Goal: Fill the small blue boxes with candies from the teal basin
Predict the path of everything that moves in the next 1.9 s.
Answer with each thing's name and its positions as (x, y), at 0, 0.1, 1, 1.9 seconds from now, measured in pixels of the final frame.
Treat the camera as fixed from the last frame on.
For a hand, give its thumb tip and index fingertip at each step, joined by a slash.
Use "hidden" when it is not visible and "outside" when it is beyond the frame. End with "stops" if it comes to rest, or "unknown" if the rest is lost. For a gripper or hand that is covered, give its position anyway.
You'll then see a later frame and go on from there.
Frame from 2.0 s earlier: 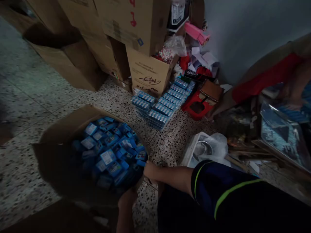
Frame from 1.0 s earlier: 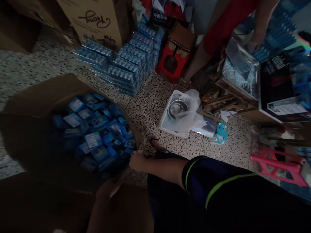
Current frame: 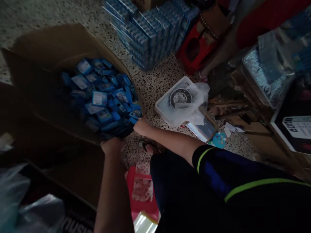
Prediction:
large cardboard carton of blue boxes: (83, 87) (84, 97) (94, 113) (95, 117)
left hand: (124, 144)/(120, 146) (130, 148)/(127, 149) (136, 146)/(125, 151) (133, 140)/(120, 146)
right hand: (136, 132)/(139, 132) (141, 135)/(144, 135) (140, 137)/(141, 134) (139, 134)/(137, 128)

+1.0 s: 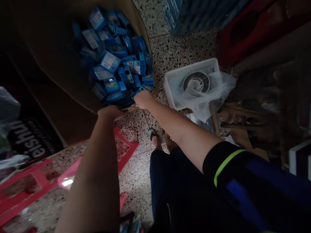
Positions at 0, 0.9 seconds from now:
left hand: (131, 111)/(119, 112) (129, 103)/(115, 105)
right hand: (138, 104)/(140, 102) (137, 100)/(138, 93)

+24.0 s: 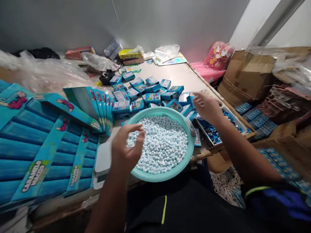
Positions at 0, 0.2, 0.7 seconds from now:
small blue candy box: (195, 102) (186, 102) (175, 93)
left hand: (149, 129)/(149, 124) (154, 132)/(155, 130) (149, 130)/(145, 120)
right hand: (187, 101)/(185, 94) (173, 110)/(172, 101) (179, 99)/(180, 86)

